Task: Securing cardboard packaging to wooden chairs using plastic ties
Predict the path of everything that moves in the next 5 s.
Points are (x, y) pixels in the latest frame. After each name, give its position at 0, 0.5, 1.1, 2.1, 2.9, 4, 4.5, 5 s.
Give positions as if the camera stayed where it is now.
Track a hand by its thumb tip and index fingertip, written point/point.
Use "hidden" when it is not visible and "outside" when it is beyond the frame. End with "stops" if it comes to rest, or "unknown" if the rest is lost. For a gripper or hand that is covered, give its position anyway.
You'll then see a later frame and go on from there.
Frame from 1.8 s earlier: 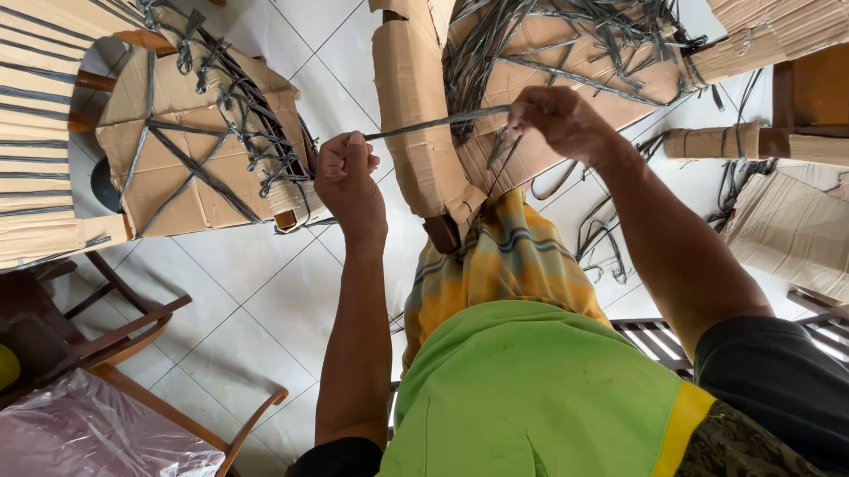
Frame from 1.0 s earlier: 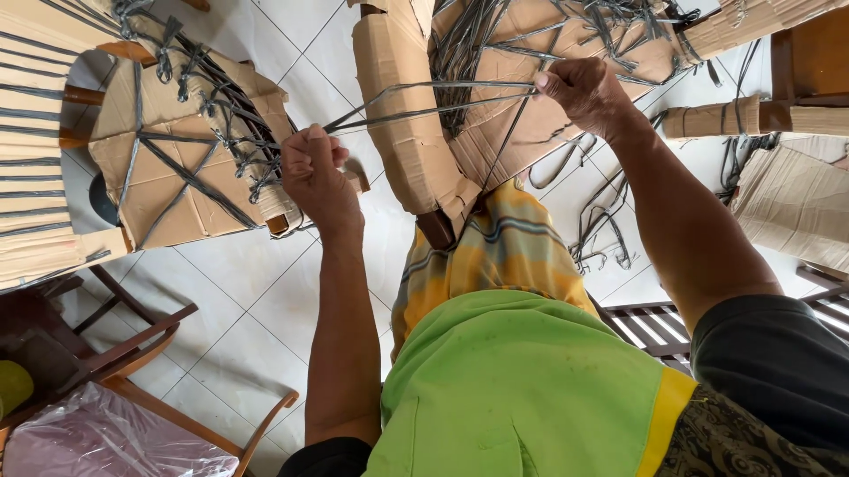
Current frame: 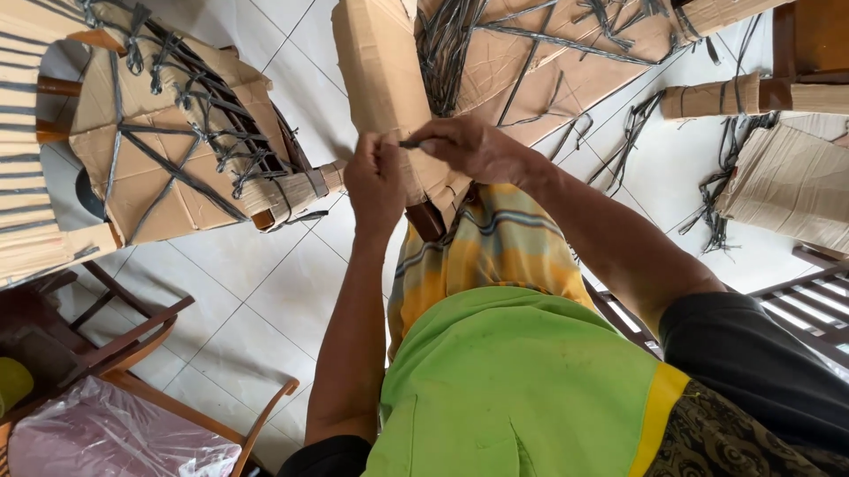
dark grey plastic tie strip: (413, 142) (430, 151) (507, 123) hidden hidden (414, 158) (394, 193) (427, 160)
left hand: (391, 136)/(394, 147) (375, 152)/(384, 166) (362, 202)/(374, 213) (427, 265)/(432, 270) (433, 156)/(438, 154) (377, 164)/(380, 168) (366, 198)/(376, 201) (336, 207)/(350, 205)
right hand: (427, 147)/(409, 149) (476, 151)/(469, 151) (516, 122)/(513, 117) (459, 141)/(462, 147) (467, 90)/(474, 97) (455, 132)/(461, 141) (460, 146)/(464, 161) (469, 143)/(473, 158)

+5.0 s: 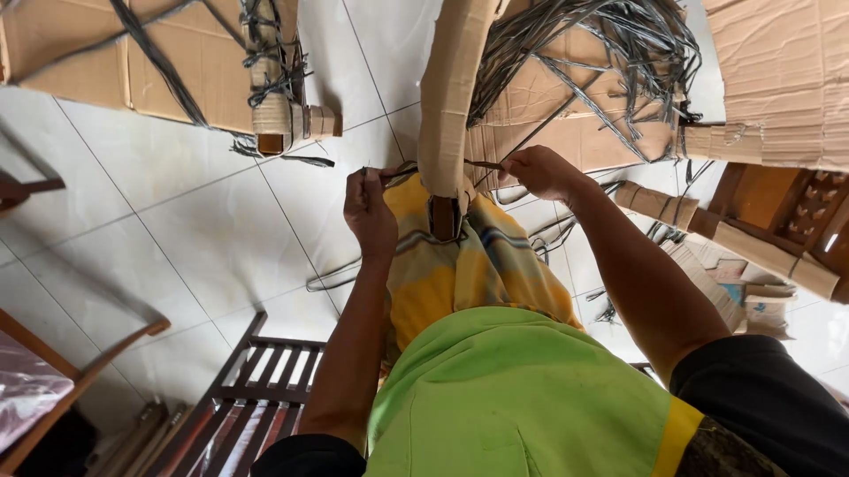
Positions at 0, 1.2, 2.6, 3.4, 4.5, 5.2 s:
dark grey plastic tie strip: (471, 163) hidden (449, 164) (453, 165) (450, 157) (460, 156)
left hand: (369, 170)/(383, 174) (421, 167)/(424, 173) (454, 171)/(461, 168) (460, 162)/(450, 188) (455, 152)/(452, 183) (462, 151)/(459, 181)
right hand: (508, 164)/(503, 178) (462, 181)/(464, 184) (461, 156)/(457, 161) (480, 109)/(480, 100) (454, 179)/(458, 173) (469, 164)/(466, 146)

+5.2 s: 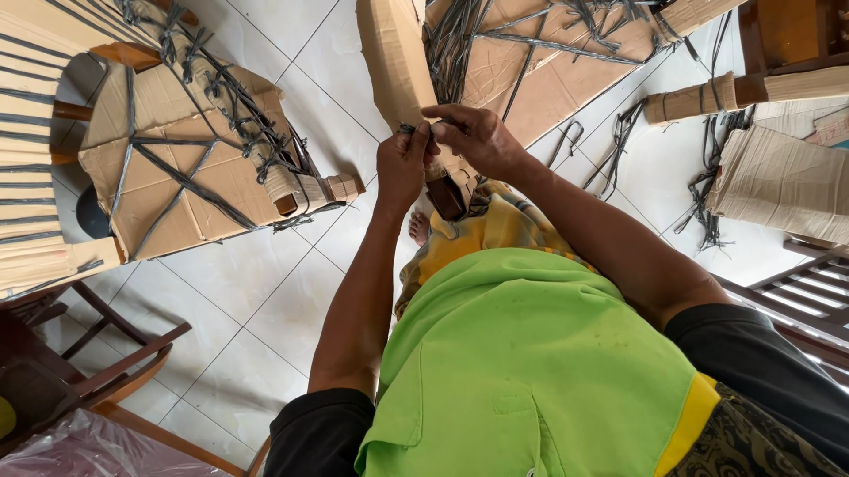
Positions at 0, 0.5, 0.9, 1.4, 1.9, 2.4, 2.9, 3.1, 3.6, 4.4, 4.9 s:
dark grey plastic tie strip: (424, 129) (434, 130) (446, 127) (438, 134) (425, 138) (417, 145) (426, 139) (429, 150) (423, 157) (427, 157) (435, 157)
left hand: (424, 123)/(437, 150) (420, 136)/(431, 142) (425, 137)/(431, 155) (426, 136)/(429, 158) (423, 127)/(427, 151) (419, 118)/(422, 139) (411, 113)/(411, 131) (419, 118)/(420, 121) (415, 170)/(410, 161) (422, 171)/(419, 173) (412, 176)/(414, 184)
right hand: (433, 130)/(427, 119) (445, 96)/(455, 115) (480, 87)/(472, 105) (446, 123)/(439, 94) (431, 146)/(435, 126) (428, 153)/(426, 145) (432, 166)/(433, 163) (430, 157)/(434, 163) (427, 158)/(425, 162) (428, 153)/(426, 156) (454, 143)/(459, 146)

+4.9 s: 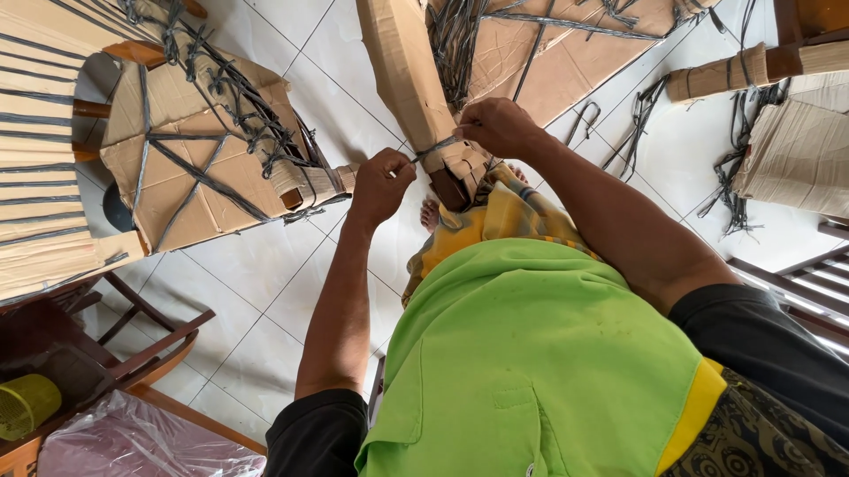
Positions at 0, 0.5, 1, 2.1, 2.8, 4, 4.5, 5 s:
dark grey plastic tie strip: (435, 147) (456, 139) (416, 127) (404, 126) (411, 130) (424, 139) stops
left hand: (411, 167)/(414, 174) (433, 143)/(434, 139) (434, 137)/(435, 143) (412, 127)/(421, 136) (425, 150)/(402, 113) (418, 144)/(420, 135) (427, 150)/(422, 140) (425, 150)/(422, 146)
right hand: (454, 132)/(460, 134) (488, 128)/(497, 134) (408, 94)/(411, 111) (424, 141)/(430, 136) (426, 138)/(419, 133) (430, 136)/(433, 147) (432, 134)/(432, 143) (431, 133)/(433, 138)

